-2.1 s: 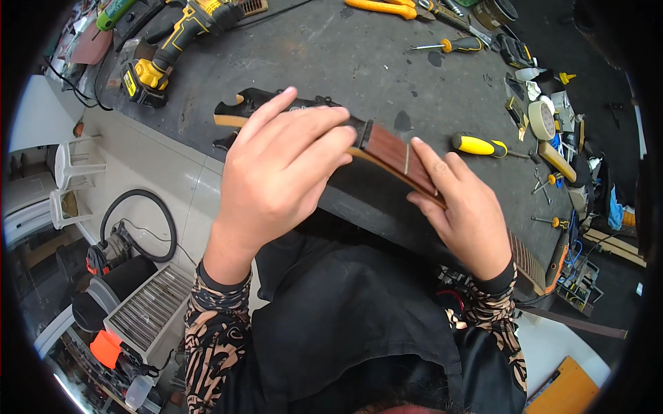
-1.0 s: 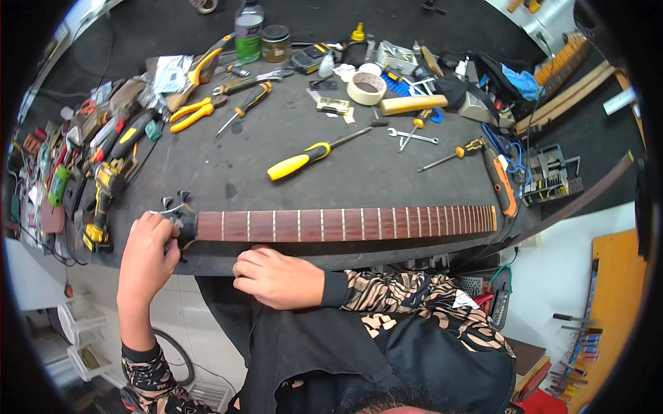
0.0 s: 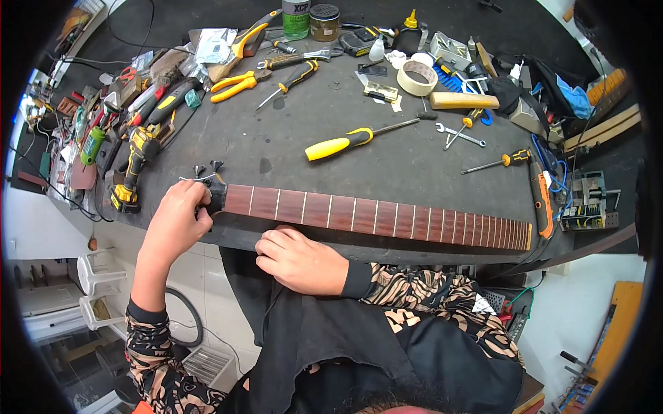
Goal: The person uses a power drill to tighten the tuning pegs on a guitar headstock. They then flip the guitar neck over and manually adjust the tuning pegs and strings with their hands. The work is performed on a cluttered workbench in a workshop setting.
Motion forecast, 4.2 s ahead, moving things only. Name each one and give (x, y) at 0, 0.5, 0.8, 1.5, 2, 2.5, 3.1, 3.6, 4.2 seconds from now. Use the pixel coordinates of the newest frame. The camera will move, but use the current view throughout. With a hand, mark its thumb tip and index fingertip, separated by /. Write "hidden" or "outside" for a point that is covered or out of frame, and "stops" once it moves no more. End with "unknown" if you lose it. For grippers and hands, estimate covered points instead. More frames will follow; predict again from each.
guitar neck with black headstock: (353, 214) (353, 213) (353, 213) (353, 213) (348, 202) (337, 199) stops
adjustable wrench: (298, 58) (298, 58) (304, 54) (157, 204) (158, 223) (153, 211) stops
left hand: (200, 212)/(199, 203) (287, 57)/(290, 52) (290, 59)/(290, 52) (168, 177)/(172, 160) (186, 215)/(181, 197) (191, 215)/(185, 192) (182, 208)/(182, 196) (183, 206)/(174, 202) (184, 203)/(176, 198)
right hand: (276, 271)/(269, 262) (276, 272)/(268, 262) (274, 276)/(271, 268) (272, 272)/(265, 265) (261, 213)/(236, 182) (268, 207)/(239, 178) stops

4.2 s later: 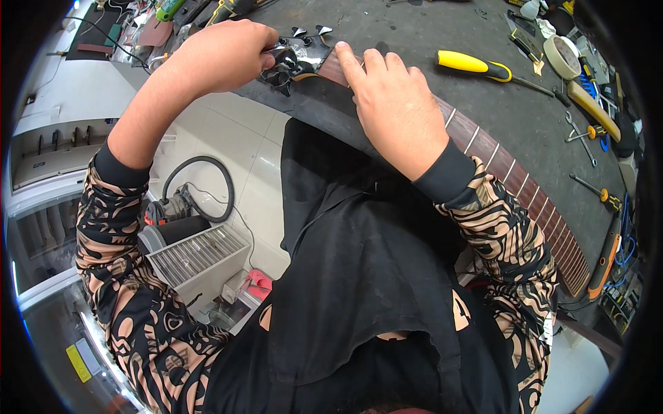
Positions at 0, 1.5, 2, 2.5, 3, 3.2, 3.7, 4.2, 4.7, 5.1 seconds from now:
adjustable wrench: (230, 56) (245, 27) (246, 26) (243, 35) (225, 25) (225, 26) (223, 27) (221, 42) (210, 42) (210, 40)
left hand: (267, 57)/(258, 50) (279, 46)/(269, 29) (279, 37)/(270, 31) (275, 23)/(256, 33) (244, 30)/(257, 20) (249, 32)/(260, 25) (252, 35)/(260, 30) (256, 32)/(237, 41) (244, 48)/(243, 39) (244, 49)/(240, 41)

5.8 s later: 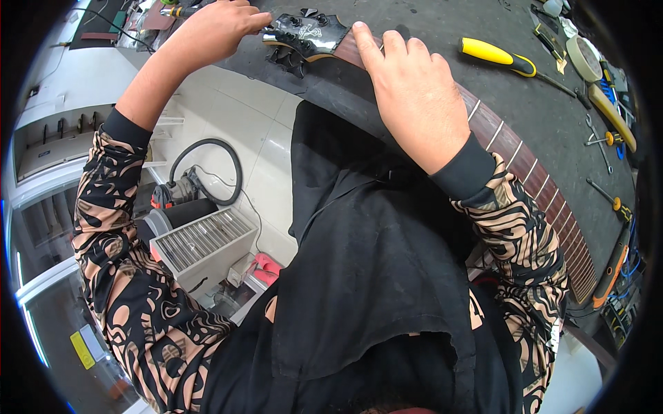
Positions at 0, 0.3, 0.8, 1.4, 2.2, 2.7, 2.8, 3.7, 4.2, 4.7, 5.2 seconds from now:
adjustable wrench: (220, 19) (221, 22) (219, 22) (222, 27) (233, 15) (230, 16) (231, 15) (228, 17) (231, 14) (228, 17) (232, 34)
left hand: (243, 26)/(254, 22) (256, 24)/(254, 20) (259, 24)/(256, 18) (259, 25)/(253, 28) (253, 25)/(251, 20) (249, 28)/(258, 22) (252, 26)/(260, 20) (241, 34)/(253, 23) (239, 31)/(251, 23) (238, 32)/(251, 24) (248, 32)/(243, 38)

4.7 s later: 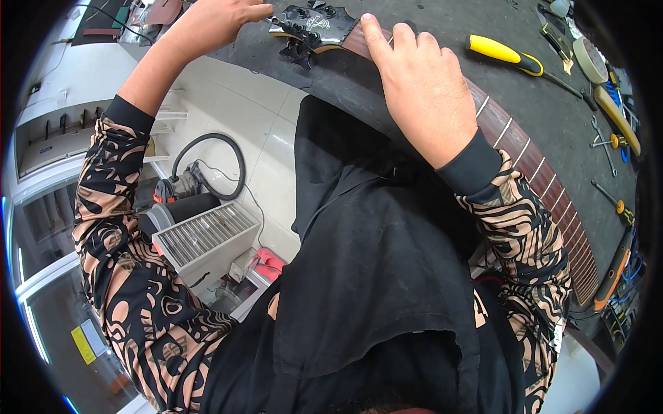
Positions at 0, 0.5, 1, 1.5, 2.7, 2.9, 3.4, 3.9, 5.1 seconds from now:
adjustable wrench: (234, 10) (238, 27) (230, 10) outside outside outside outside (240, 2) (238, 24)
left hand: (244, 25)/(258, 17) (255, 25)/(249, 31) (257, 15)/(282, 5) (256, 18)/(290, 13) (276, 17)/(271, 12) (272, 20)/(269, 15) (260, 21)/(285, 13) (266, 10)/(284, 11) (304, 17)/(284, 19)

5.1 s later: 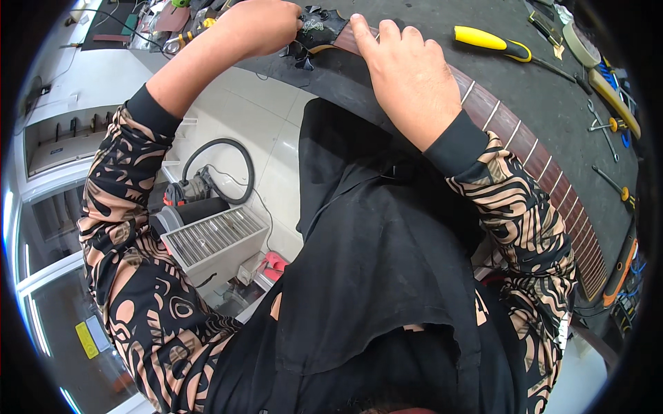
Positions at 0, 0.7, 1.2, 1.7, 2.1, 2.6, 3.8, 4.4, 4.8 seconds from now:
adjustable wrench: (236, 29) (245, 22) (251, 23) (239, 19) (245, 17) (248, 16) (247, 28) (258, 23) (263, 22)
left hand: (298, 19)/(280, 23) (281, 24)/(275, 19) (292, 23)/(289, 17) (286, 25)/(281, 19) (275, 30)/(295, 19) (275, 26)/(297, 19) (284, 18)/(273, 28) (282, 31)/(299, 27) (279, 33)/(308, 28)

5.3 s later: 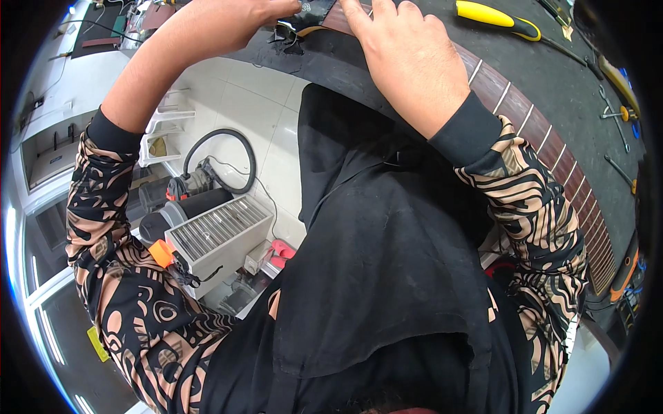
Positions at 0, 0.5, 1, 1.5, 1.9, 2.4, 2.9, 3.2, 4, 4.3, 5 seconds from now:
guitar neck with black headstock: (474, 72) (480, 74) (474, 72) (475, 70) (476, 69) (489, 76) (475, 73) (476, 76) (475, 75) (477, 78) (481, 79)
adjustable wrench: (240, 8) (247, 4) (246, 9) (237, 10) (242, 23) outside outside stops
left hand: (256, 22)/(284, 13) (252, 20)/(303, 7) (253, 23)/(302, 7) (278, 15)/(286, 9) (277, 6)/(267, 14) outside (268, 11)/outside (278, 23)/(283, 9) (281, 23)/(284, 11) (278, 23)/(283, 10) (283, 18)/(279, 9)
right hand: (377, 35)/outside (383, 36)/outside (381, 36)/outside (377, 35)/outside (379, 32)/outside (332, 89)/(325, 71) (302, 79)/(300, 40) (303, 79)/(304, 37) (310, 83)/(299, 43) (308, 82)/(296, 43) (291, 92)/(286, 45)

